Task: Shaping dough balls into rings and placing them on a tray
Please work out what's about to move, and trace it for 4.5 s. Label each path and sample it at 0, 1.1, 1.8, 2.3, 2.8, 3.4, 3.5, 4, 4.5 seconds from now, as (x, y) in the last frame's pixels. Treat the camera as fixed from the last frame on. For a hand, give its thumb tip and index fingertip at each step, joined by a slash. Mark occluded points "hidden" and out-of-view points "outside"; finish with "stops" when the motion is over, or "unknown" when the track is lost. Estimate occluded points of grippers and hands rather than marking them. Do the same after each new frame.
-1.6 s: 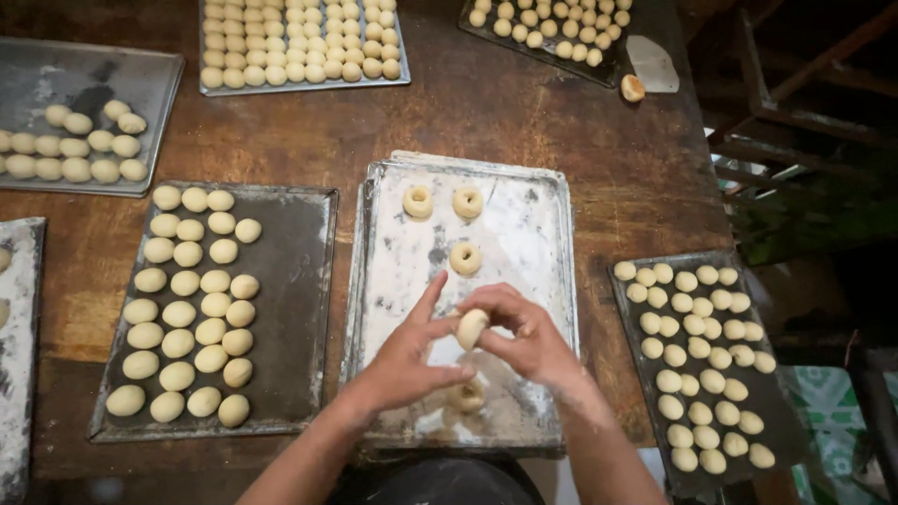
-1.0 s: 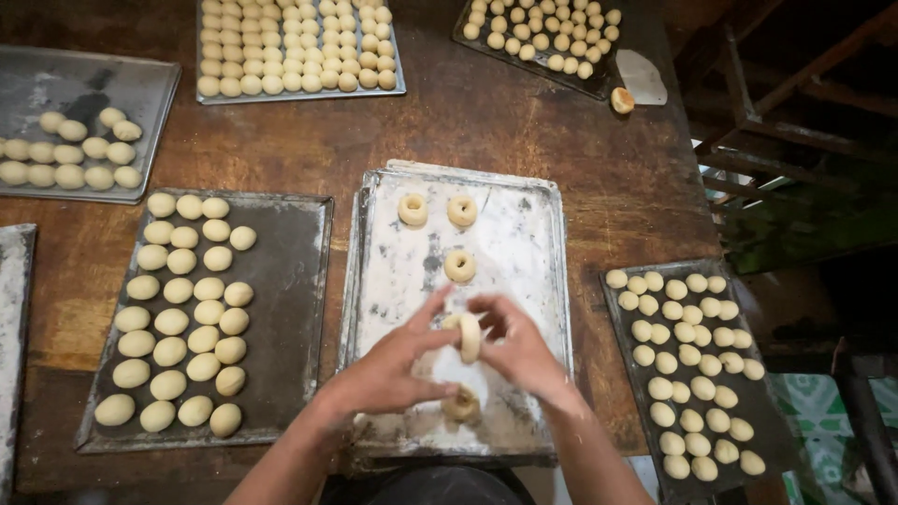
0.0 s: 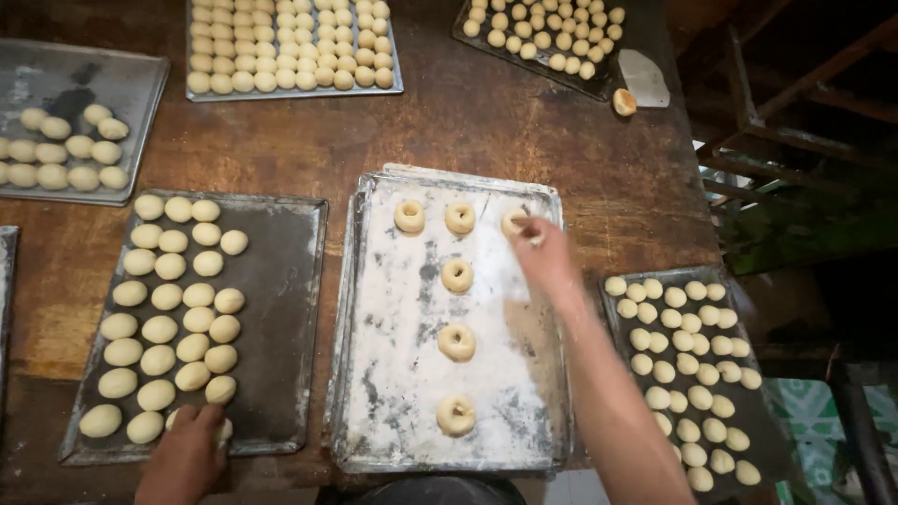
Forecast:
dough piece: (217, 428) (460, 359) (429, 351) (403, 282) stops
dough piece: (234, 241) (234, 241) (234, 241) (234, 241) (234, 241) (239, 240) (240, 242) (370, 288) (453, 348)
left hand: (227, 442)/(223, 415) (459, 425)/(464, 361) (417, 408)/(421, 355) (370, 332)/(365, 315) (398, 325)/(402, 318) (235, 242)/(232, 244) (238, 242)/(224, 236) (376, 301)/(363, 276) (449, 355)/(448, 337)
right hand: (512, 241)/(513, 227) (461, 360)/(451, 332) (435, 345)/(433, 327) (386, 302)/(397, 251) (401, 346)/(404, 280) (513, 360)/(515, 330) (514, 365)/(516, 336) (444, 355)/(452, 322) (452, 351)/(456, 333)

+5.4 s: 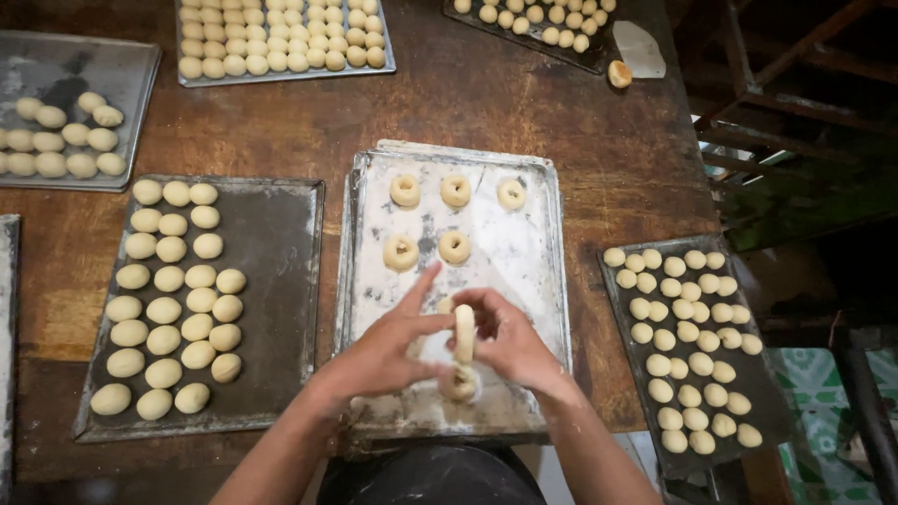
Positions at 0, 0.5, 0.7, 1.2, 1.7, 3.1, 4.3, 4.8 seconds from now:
dough piece: (464, 334) (518, 245) stops
dough piece: (230, 281) (230, 281) (248, 277) (294, 269) (445, 323) (394, 315) hidden (397, 305)
dough piece: (227, 309) (227, 309) (227, 309) (227, 309) (227, 309) hidden (438, 321) (455, 334)
left hand: (450, 385)/(477, 339) (382, 322)/(384, 282) (273, 290)/(265, 264) (298, 285)/(288, 265) (444, 340)/(440, 317) (277, 304)/(277, 278) (438, 332)/(439, 317) (436, 395)/(456, 329)
right hand: (454, 340)/(455, 298) (521, 253)/(529, 239) (542, 243)/(537, 230) (500, 309)/(494, 287) (444, 335)/(447, 310) (400, 321)/(403, 301) (442, 328)/(451, 312) (438, 330)/(449, 288)

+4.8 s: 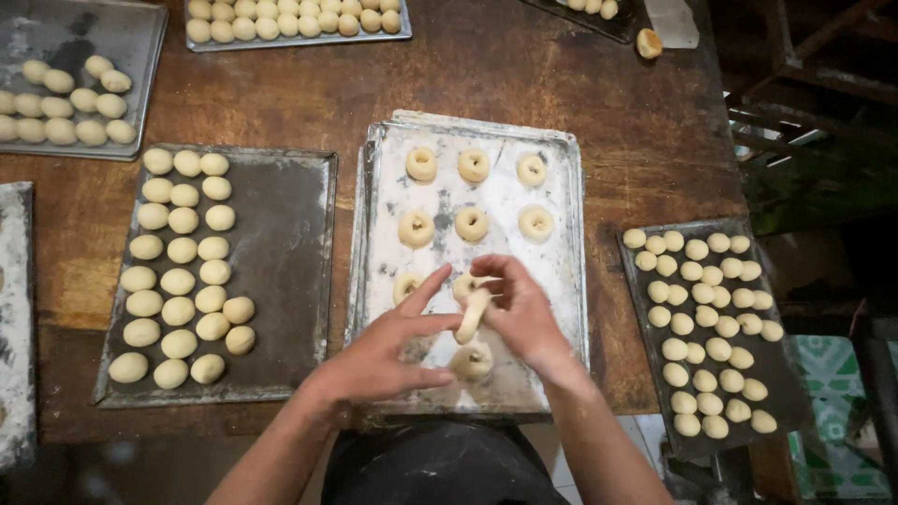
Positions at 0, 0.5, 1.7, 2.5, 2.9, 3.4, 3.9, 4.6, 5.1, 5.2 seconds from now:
dough piece: (473, 316) (457, 322) (411, 355) stops
dough piece: (239, 310) (239, 310) (277, 280) (461, 303) (486, 316) (489, 316) (548, 277) (534, 273) stops
dough piece: (240, 339) (240, 339) (240, 339) (240, 339) (240, 339) (240, 339) (298, 325) (385, 303) (468, 304) (479, 320)
left hand: (454, 377)/(474, 312) (436, 382)/(473, 318) (289, 292)/(272, 278) (459, 333)/(467, 288) (461, 377)/(480, 321) (472, 396)/(503, 328) (300, 308)/(296, 285) (388, 327)/(366, 266) (468, 326)/(468, 301) (473, 368)/(486, 305)
right hand: (455, 311)/(467, 269) (457, 321)/(458, 272) (416, 287)/(428, 284) (464, 311)/(464, 288) (477, 319)/(473, 305) (478, 322)/(484, 297) (544, 281)/(556, 267) (460, 319)/(460, 285) (470, 316)/(469, 293) (477, 321)/(471, 292)

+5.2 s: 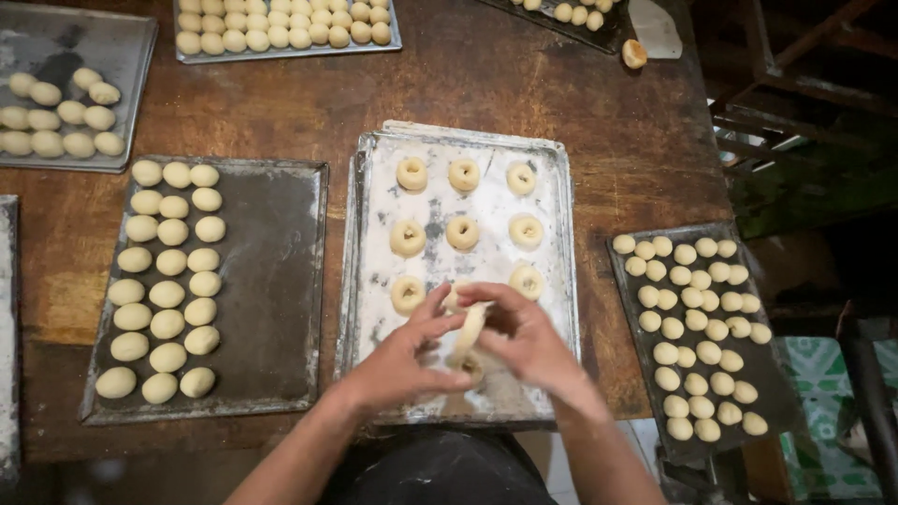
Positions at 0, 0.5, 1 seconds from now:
dough piece: (470, 330) (471, 331) (524, 359)
left hand: (467, 376)/(478, 313) (445, 393)/(483, 327) (238, 353)/(232, 332)
right hand: (469, 329)/(463, 301) (466, 328)/(466, 300) (530, 363)/(535, 354)

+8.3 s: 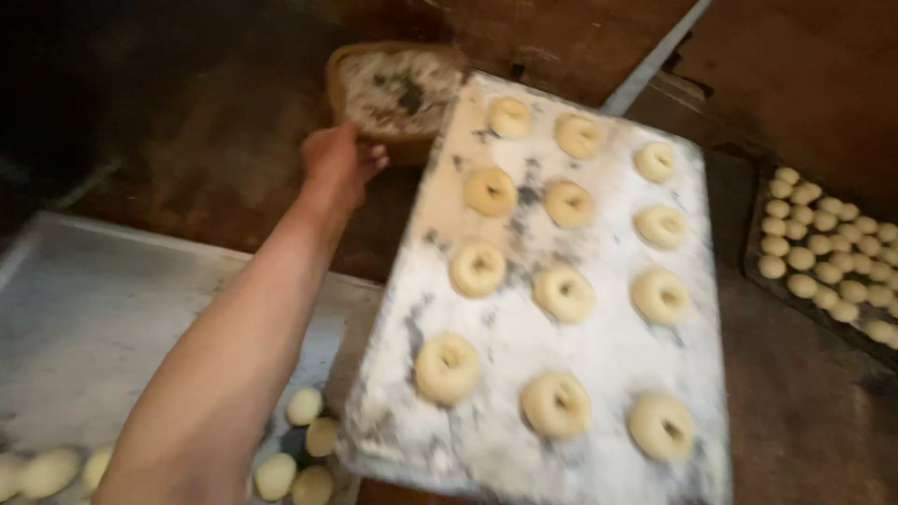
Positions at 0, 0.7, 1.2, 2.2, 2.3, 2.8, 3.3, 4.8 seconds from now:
floured metal baking tray: hidden (316, 155) (316, 216) stops
left hand: (359, 125)/(360, 128) (90, 301)/(152, 293) (120, 468)/(125, 444) outside outside outside outside outside

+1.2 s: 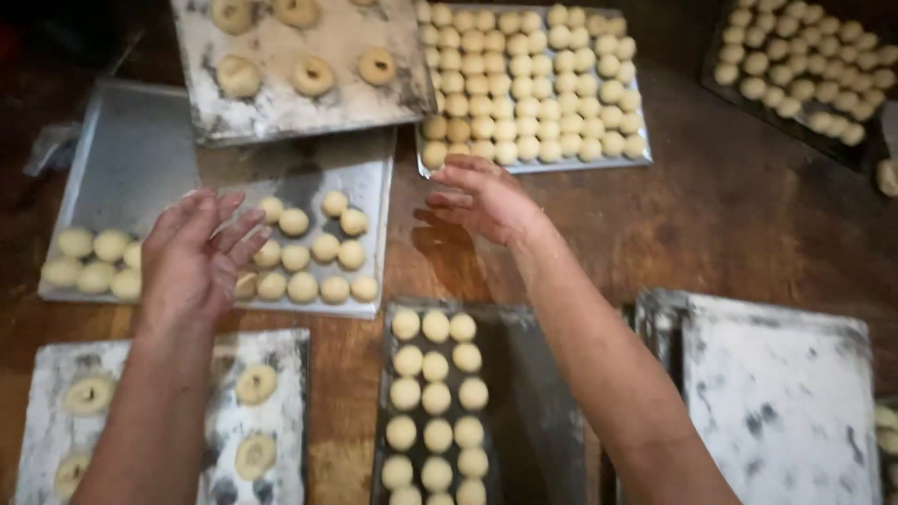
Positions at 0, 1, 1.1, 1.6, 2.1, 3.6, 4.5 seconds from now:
dough piece: (462, 327) outside outside outside outside (815, 381) (815, 381)
dough piece: (467, 356) (467, 356) (467, 356) (467, 356) (467, 356) (475, 350) outside
left hand: (218, 204)/(215, 196) outside outside outside outside (470, 357)/(461, 359) outside
right hand: (447, 177)/(448, 166) outside outside outside outside outside outside

